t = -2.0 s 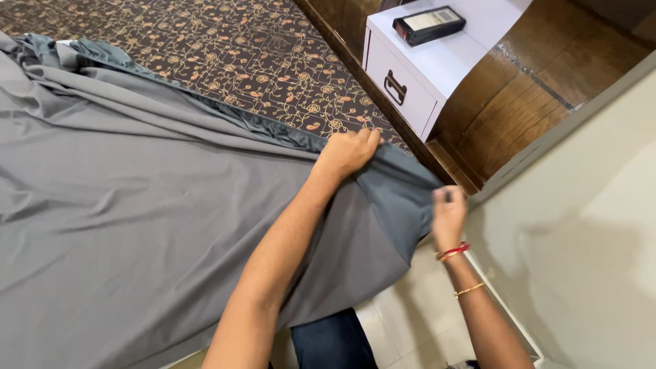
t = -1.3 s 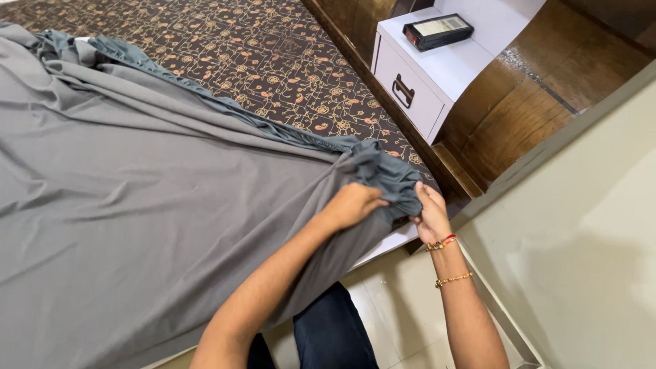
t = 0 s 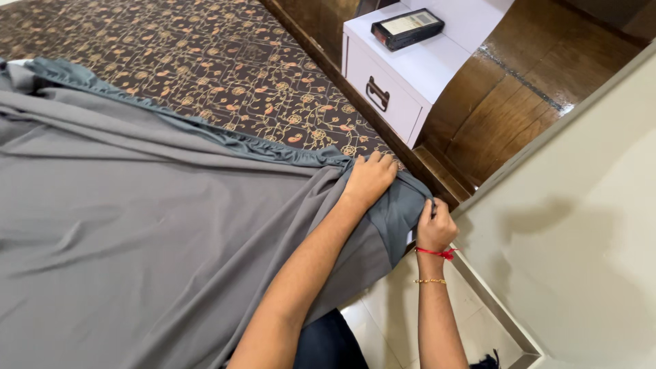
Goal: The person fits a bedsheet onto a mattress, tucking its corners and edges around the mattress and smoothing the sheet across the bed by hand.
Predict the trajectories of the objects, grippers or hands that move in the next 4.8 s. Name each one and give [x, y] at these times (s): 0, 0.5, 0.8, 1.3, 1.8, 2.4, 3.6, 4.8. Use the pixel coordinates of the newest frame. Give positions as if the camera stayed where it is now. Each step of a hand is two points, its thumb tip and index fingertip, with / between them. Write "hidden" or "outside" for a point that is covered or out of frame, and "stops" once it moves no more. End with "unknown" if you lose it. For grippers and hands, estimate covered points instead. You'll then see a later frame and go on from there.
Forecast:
grey fitted bedsheet: [149, 231] [169, 212] [169, 211] [166, 216] [161, 219] [159, 222] [165, 226] [168, 213]
left hand: [389, 173]/[391, 167] [401, 171]/[401, 168] [402, 172]/[400, 169] [398, 186]/[408, 182] [418, 194]/[406, 185] [420, 207]/[406, 181] [406, 178]/[400, 176] [333, 117]/[334, 117]
right hand: [429, 199]/[433, 201] [421, 219]/[411, 206] [419, 216]/[417, 188] [419, 219]/[422, 194] [409, 227]/[418, 217] [415, 215]/[420, 209] [412, 218]/[421, 205] [397, 195]/[404, 176]

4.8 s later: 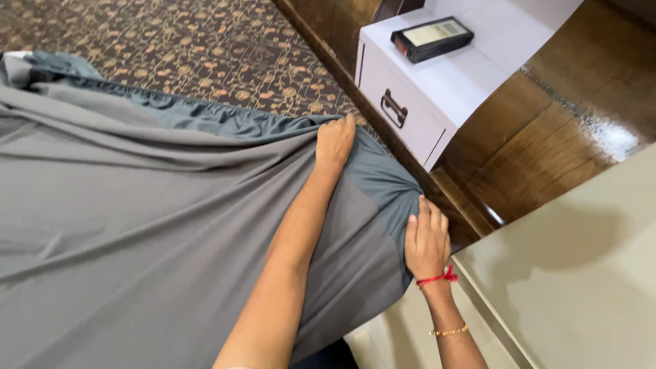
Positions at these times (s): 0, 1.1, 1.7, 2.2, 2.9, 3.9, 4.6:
grey fitted bedsheet: [164, 225] outside outside [17, 282] [25, 292] [40, 282] [7, 311]
left hand: [346, 126]/[347, 126] [126, 322]/[120, 324] [176, 292]/[144, 285] [168, 224]/[165, 226] [173, 255]/[146, 234] [182, 242]/[172, 251] [195, 285]/[171, 266]
right hand: [413, 218]/[422, 198] [409, 201]/[419, 201] [354, 215]/[365, 188] [360, 170]/[362, 166] [360, 160]/[361, 151] [373, 155]/[372, 147] [315, 338]/[298, 330]

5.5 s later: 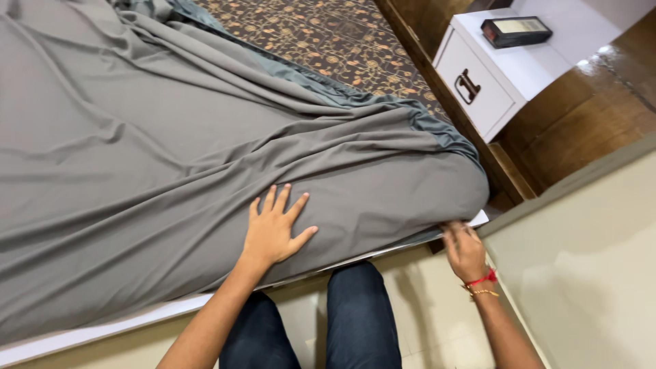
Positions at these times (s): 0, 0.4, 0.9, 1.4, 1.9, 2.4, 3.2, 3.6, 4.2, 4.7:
grey fitted bedsheet: [184, 174] [207, 168] [216, 171] [224, 170] [238, 162] [272, 149] [277, 148] [273, 149] stops
left hand: [316, 230]/[305, 193] [355, 220]/[344, 182] [372, 211]/[364, 175] [373, 212]/[366, 176] [468, 183]/[455, 145] [458, 136]/[461, 133] [468, 151]/[471, 132] [466, 153]/[476, 142] [466, 153]/[476, 151] [483, 172]/[480, 171]
right hand: [445, 232]/[450, 220] [462, 218]/[477, 211] [480, 233]/[478, 217] [477, 220]/[479, 215] [491, 224]/[498, 208] [499, 207]/[500, 211] [502, 221]/[500, 211] [502, 208]/[502, 198] [495, 210]/[498, 203] [492, 204]/[501, 200]

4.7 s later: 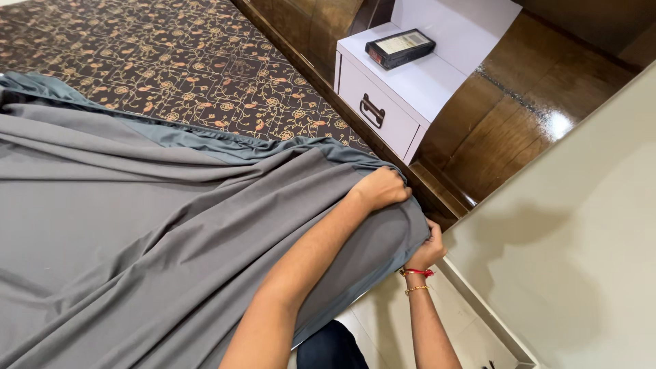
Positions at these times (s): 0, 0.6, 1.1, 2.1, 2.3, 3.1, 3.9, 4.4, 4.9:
grey fitted bedsheet: [159, 238] [157, 237] [158, 235] [169, 233] [171, 235] [171, 235] [167, 232] [174, 237] [174, 236]
left hand: [399, 195]/[398, 194] [415, 199]/[403, 196] [419, 209]/[394, 200] [406, 189]/[408, 187] [394, 194]/[400, 187] [398, 182]/[401, 180] [403, 189]/[401, 185] [389, 187]/[395, 180] [386, 184]/[393, 178]
right hand: [417, 225]/[424, 219] [420, 225]/[420, 223] [422, 229]/[424, 222] [425, 225]/[422, 213] [422, 228]/[425, 214] [429, 227]/[426, 219] [422, 231]/[428, 218] [409, 243]/[413, 243] [400, 260]/[403, 253]

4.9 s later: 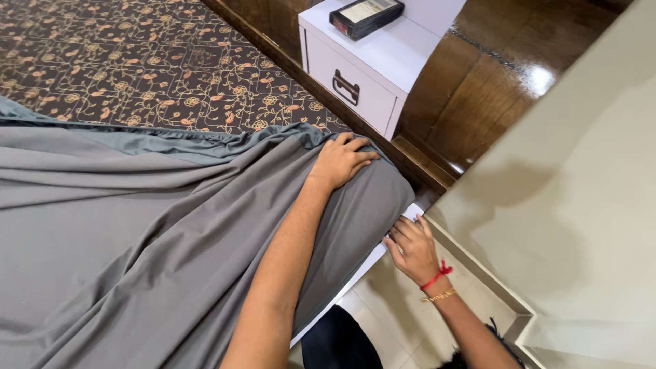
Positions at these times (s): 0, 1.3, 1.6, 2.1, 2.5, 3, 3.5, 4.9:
grey fitted bedsheet: [154, 246] [153, 260] [141, 268] [49, 356] outside outside outside outside
left hand: [368, 164]/[374, 157] [365, 163]/[372, 159] [361, 165]/[375, 162] [279, 354]/[270, 333] [202, 308]/[184, 319] [185, 281]/[165, 296] [185, 335]/[157, 319] outside
right hand: [389, 239]/[392, 231] [362, 281]/[360, 262] [359, 273]/[358, 254] [333, 314]/[324, 290] [310, 316]/[320, 296] [296, 284]/[291, 251] [284, 235]/[281, 206] outside

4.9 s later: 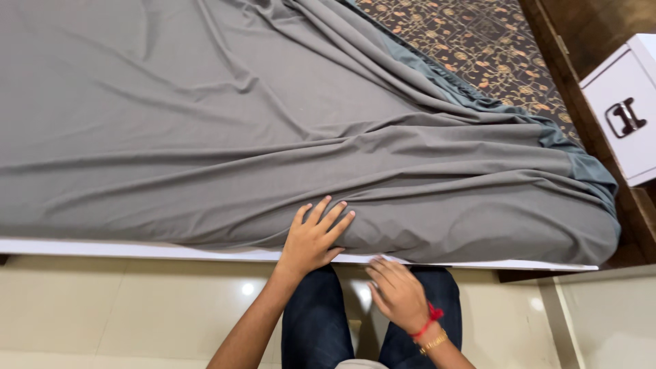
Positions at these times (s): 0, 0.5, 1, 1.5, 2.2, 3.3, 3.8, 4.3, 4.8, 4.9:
grey fitted bedsheet: [261, 128] [270, 127] [294, 135] [319, 141] [322, 145] [290, 133] [260, 135] [249, 138] [235, 141] [235, 141]
left hand: [342, 250]/[353, 212] [360, 249]/[366, 209] [439, 255]/[463, 212] [459, 256]/[490, 204] [510, 239]/[534, 221] [432, 225]/[439, 210] [305, 169]/[290, 169] [307, 245]/[307, 221] [312, 245]/[307, 212] [308, 240]/[307, 209]
right hand: [370, 285]/[370, 267] [411, 268]/[418, 249] [466, 268]/[477, 254] [496, 269]/[494, 259] [526, 263]/[542, 263] [507, 228]/[520, 211] [433, 171]/[440, 170] [445, 170]/[440, 160] [327, 277]/[333, 249] [322, 266]/[332, 243]

